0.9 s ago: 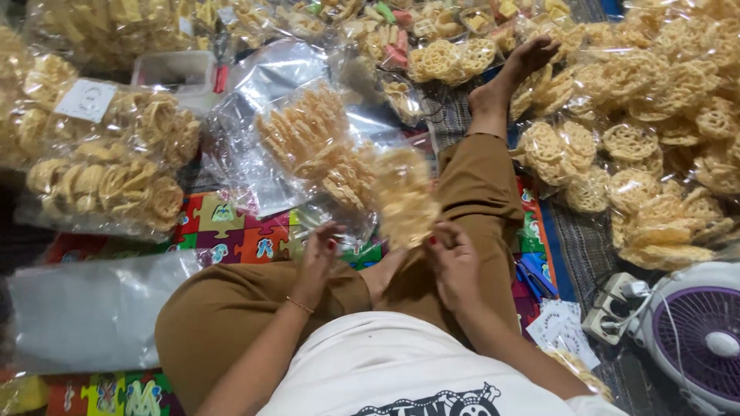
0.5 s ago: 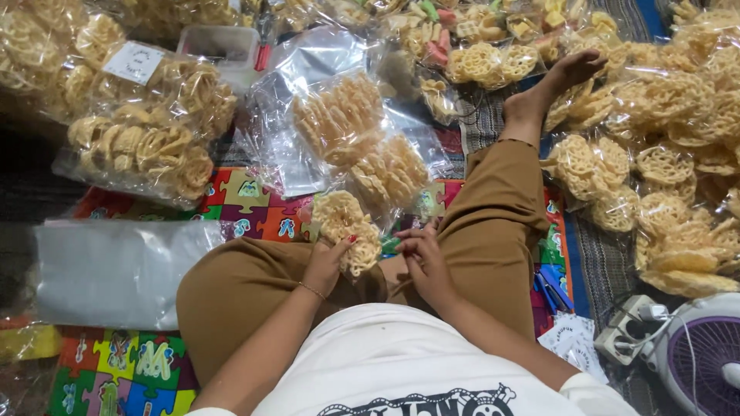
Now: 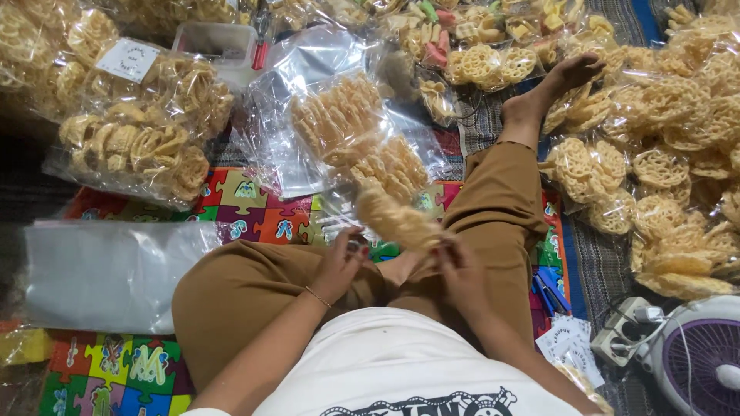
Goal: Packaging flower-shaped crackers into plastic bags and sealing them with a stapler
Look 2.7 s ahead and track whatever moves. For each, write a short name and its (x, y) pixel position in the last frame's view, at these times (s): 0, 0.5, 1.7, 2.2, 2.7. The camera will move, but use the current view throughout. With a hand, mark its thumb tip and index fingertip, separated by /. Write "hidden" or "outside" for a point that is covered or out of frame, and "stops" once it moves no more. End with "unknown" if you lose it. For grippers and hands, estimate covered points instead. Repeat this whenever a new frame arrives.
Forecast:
small clear packet of flower-shaped crackers: (399, 221) (428, 260) (365, 195) (359, 189) (367, 188)
left hand: (366, 248)/(365, 231) (376, 258)/(377, 223) (331, 218)/(328, 222) (340, 216)/(342, 220) (324, 220)/(325, 220)
right hand: (440, 251)/(437, 243) (466, 265)/(461, 256) (365, 241)/(361, 223) (346, 227)/(343, 198) (351, 225)/(348, 193)

